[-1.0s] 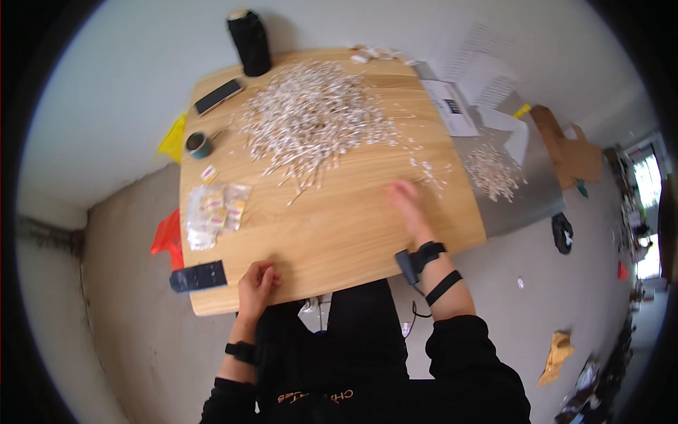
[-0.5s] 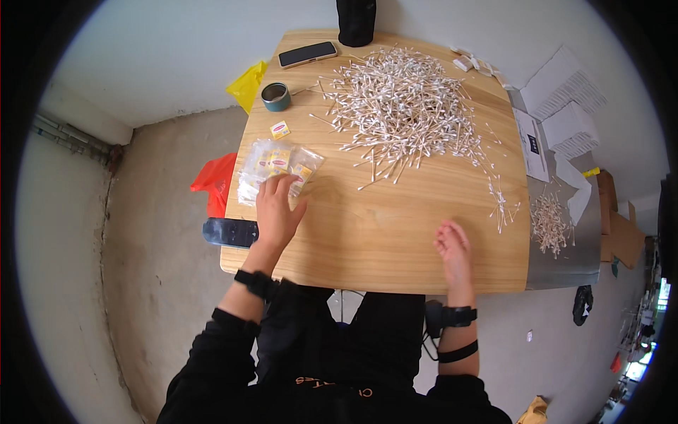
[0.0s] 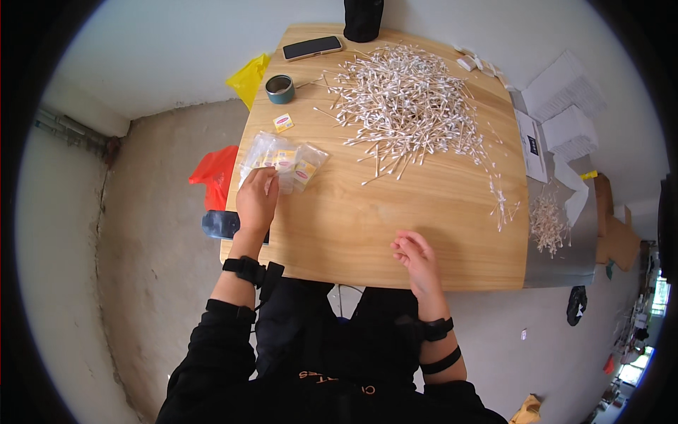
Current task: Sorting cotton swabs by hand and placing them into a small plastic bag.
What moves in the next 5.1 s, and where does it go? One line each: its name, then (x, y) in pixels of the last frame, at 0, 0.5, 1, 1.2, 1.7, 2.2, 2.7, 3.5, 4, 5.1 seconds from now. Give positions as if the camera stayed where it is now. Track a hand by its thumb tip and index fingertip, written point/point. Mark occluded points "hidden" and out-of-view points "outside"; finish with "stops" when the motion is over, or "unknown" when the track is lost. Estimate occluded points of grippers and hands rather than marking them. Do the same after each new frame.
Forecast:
small clear plastic bag: (257, 175) (321, 231) (335, 238) (319, 242) (319, 243) (321, 233) (324, 236) (337, 248) (337, 251) (343, 252)
yellow and white label card: hidden hidden hidden hidden (321, 247) (318, 231) (310, 232) (323, 249) (326, 251) (337, 252)
left hand: (276, 181)/(274, 176) (318, 236)/(323, 236) (324, 252)/(323, 248) (333, 259)/(332, 256) (334, 263)/(334, 261) (328, 254)/(322, 256) (337, 265)/(329, 263) (324, 252)/(331, 251) (329, 255)/(335, 254) (321, 257)/(317, 261)
right hand: (401, 240)/(396, 233) (332, 249)/(333, 232) (333, 257)/(337, 242) (333, 256)/(339, 247) (333, 258)/(335, 245) (341, 258)/(341, 250) (342, 253)/(339, 244) (349, 256)/(341, 250) (343, 255)/(341, 251) (349, 250)/(348, 249)

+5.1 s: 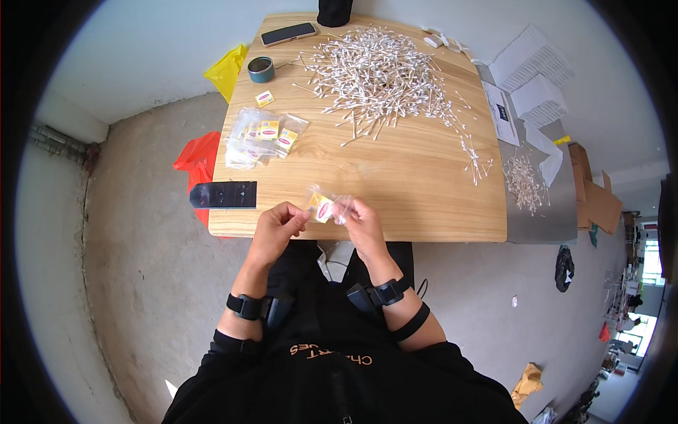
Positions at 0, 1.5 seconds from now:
small clear plastic bag: (328, 208) (288, 230)
yellow and white label card: (322, 208) (310, 220)
left hand: (307, 212)/(304, 219) (301, 246)/(293, 208)
right hand: (334, 205)/(333, 206) (324, 216)/(320, 217)

